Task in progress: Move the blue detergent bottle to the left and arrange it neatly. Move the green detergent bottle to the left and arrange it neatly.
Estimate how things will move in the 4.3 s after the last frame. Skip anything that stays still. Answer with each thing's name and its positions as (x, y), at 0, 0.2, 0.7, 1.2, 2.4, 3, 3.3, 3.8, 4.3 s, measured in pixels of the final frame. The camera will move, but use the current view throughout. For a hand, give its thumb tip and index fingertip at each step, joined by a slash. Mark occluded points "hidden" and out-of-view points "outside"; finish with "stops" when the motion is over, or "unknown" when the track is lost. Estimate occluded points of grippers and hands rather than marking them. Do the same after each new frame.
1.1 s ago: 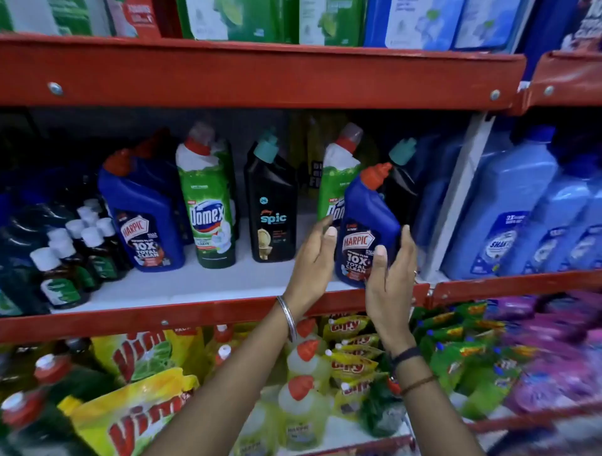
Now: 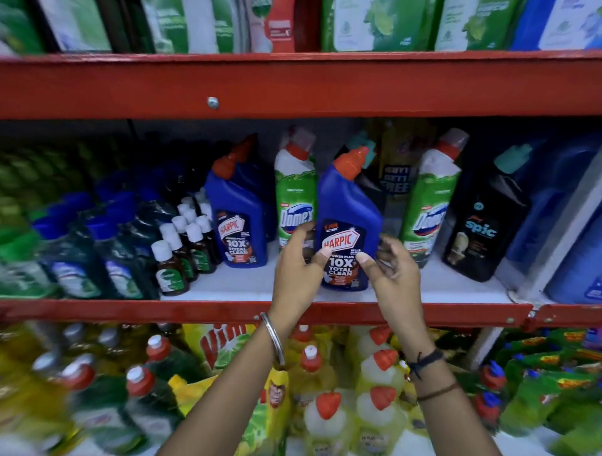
blue Harpic detergent bottle: (346, 224) (292, 226) (226, 230) (224, 235) stops
green Domex detergent bottle: (431, 202) (431, 202) (431, 202) (431, 202) (435, 206) (393, 208) (329, 212) (295, 217) (295, 217)
left hand: (325, 248)/(319, 222) (275, 248)/(272, 224) (208, 252)/(206, 229) (216, 262)/(197, 231) (413, 249)/(410, 205) (377, 249)/(364, 210) (314, 254)/(299, 219) (282, 259)/(266, 221) (285, 264)/(270, 229)
right hand: (359, 254)/(367, 234) (306, 252)/(314, 234) (243, 257)/(256, 239) (244, 259)/(253, 239) (430, 239)/(440, 218) (391, 244)/(404, 223) (330, 250)/(343, 228) (299, 252)/(315, 231) (301, 253)/(313, 232)

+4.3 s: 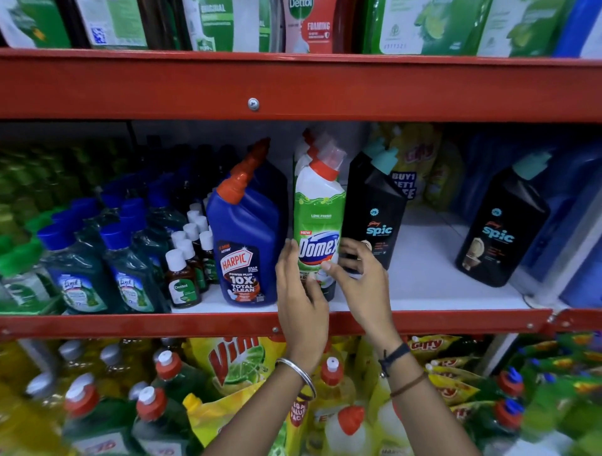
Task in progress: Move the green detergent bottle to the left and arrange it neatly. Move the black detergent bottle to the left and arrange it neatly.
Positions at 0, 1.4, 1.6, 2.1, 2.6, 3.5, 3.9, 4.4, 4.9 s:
black Spic detergent bottle: (503, 226) (486, 223) (464, 218) (386, 228) (385, 232) stops
left hand: (308, 272)/(293, 237) (466, 249)/(461, 231) (451, 246)/(448, 224) (382, 262)/(367, 240) (383, 268)/(361, 234) (325, 273)/(308, 240) (297, 259)/(293, 234) (264, 280)/(274, 248) (203, 260)/(207, 234)
right hand: (324, 261)/(335, 239) (495, 254)/(513, 237) (475, 250)/(489, 230) (402, 262)/(409, 235) (409, 260)/(410, 238) (375, 283)/(359, 246) (359, 259)/(340, 237) (322, 288)/(313, 255) (274, 265)/(277, 247)

